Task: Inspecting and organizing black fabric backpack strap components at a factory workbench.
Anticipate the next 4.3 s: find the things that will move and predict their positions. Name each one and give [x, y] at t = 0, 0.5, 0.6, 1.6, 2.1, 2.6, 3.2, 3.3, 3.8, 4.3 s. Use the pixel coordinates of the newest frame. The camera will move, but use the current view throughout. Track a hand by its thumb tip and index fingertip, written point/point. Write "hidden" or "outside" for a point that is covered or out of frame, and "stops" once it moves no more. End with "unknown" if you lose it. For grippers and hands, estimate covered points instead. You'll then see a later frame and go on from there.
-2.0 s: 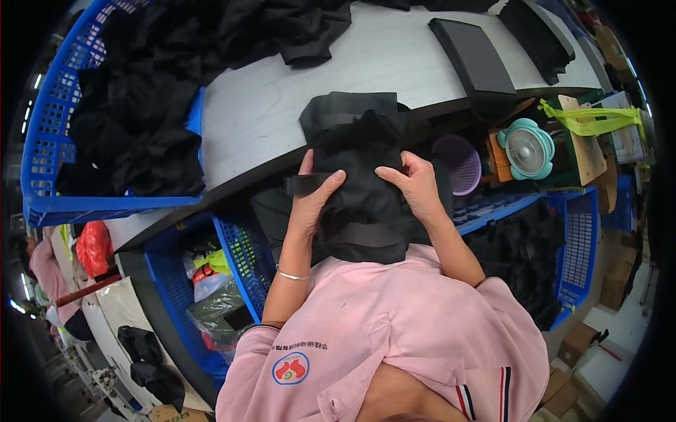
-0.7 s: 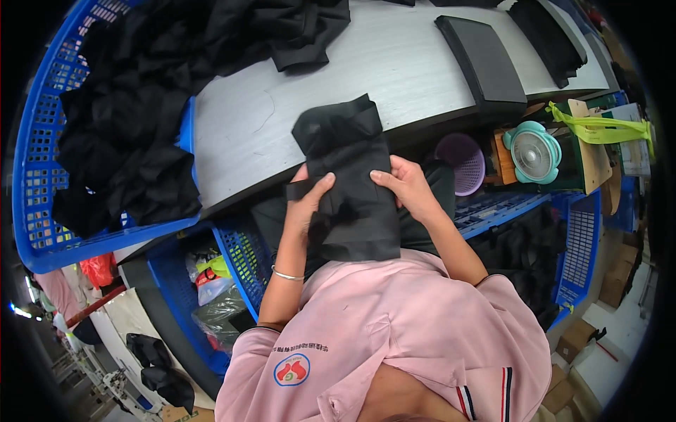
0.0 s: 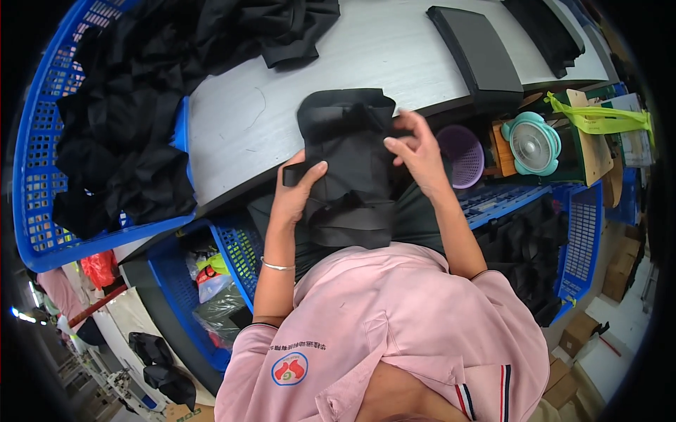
black fabric piece with strap loop: [346, 169] [350, 165] [341, 157] [496, 263] [474, 249] [478, 251] hidden hidden hidden hidden
left hand: [327, 164]/[328, 150] [327, 164]/[327, 152] [317, 156]/[313, 144] [350, 203]/[348, 195] [323, 203]/[322, 198] [325, 201]/[324, 197] [340, 206]/[338, 200] [354, 203]/[351, 197] outside [302, 189]/[273, 161]
right hand: [389, 142]/[397, 118] [403, 113]/[408, 98] [397, 123]/[410, 102] [503, 281]/[516, 282] [450, 256]/[471, 246] [508, 240]/[513, 241] [499, 231]/[502, 233] [497, 219]/[498, 221] [320, 92]/[317, 78] [306, 76]/[296, 56]

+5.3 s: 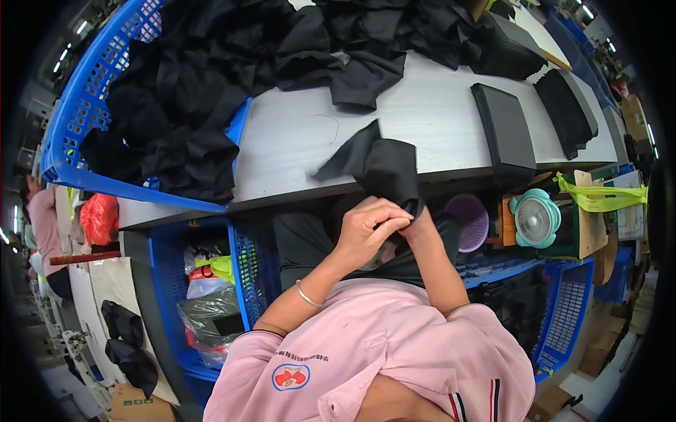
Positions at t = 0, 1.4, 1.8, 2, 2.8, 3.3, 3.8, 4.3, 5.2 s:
black fabric piece with strap loop: [380, 167] [412, 183] [412, 194] [434, 171] [446, 162] [428, 163] [383, 156] [390, 208] [400, 242]
left hand: [402, 220]/[403, 217] [418, 255]/[416, 238] [388, 207]/[370, 150] [429, 258]/[397, 186] [412, 217]/[410, 206] [410, 224]/[410, 215] [342, 122]/[348, 129] [380, 177]/[382, 180] [371, 236]/[382, 231]
right hand: [390, 188]/[378, 181] [391, 150]/[395, 127] [378, 172]/[372, 142] [405, 139]/[401, 117] [405, 147]/[404, 136] [403, 149]/[402, 143] [373, 204]/[370, 190] [401, 198]/[408, 177] [381, 206]/[387, 202]

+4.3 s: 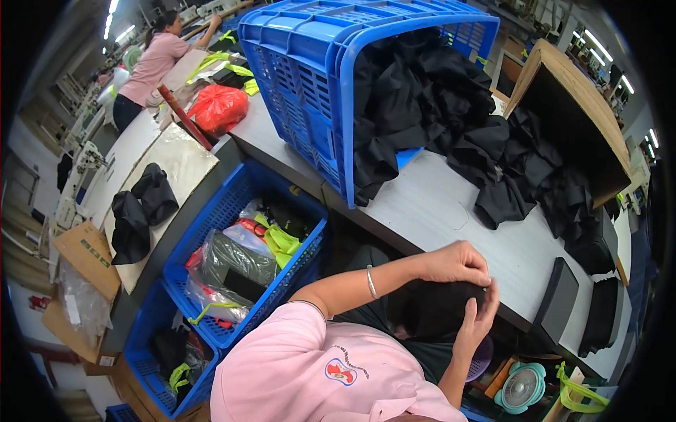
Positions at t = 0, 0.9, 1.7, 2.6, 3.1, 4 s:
black fabric piece with strap loop: [449, 304] [440, 332] [423, 302] [381, 299] [402, 291] [405, 285]
left hand: [484, 278]/[481, 280] [447, 312]/[453, 314] [509, 265]/[509, 251] [423, 249]/[423, 244] [439, 270]/[445, 263] [416, 284]/[421, 280]
right hand: [474, 301]/[487, 291] [467, 297]/[471, 297] [383, 286]/[369, 285] [453, 313]/[443, 312] [483, 310]/[483, 297] [450, 309]/[455, 307]

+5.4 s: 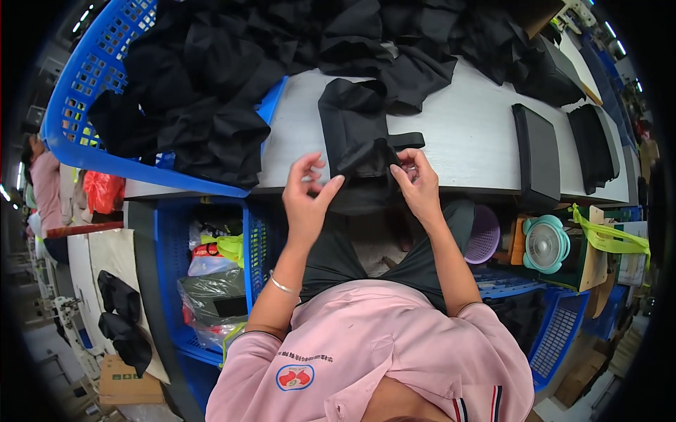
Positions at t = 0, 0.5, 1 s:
left hand: [338, 179]/[326, 162] [364, 177]/[368, 166] [335, 164]/[329, 154]
right hand: [394, 169]/[398, 160] [375, 179]/[375, 154] [407, 164]/[422, 151]

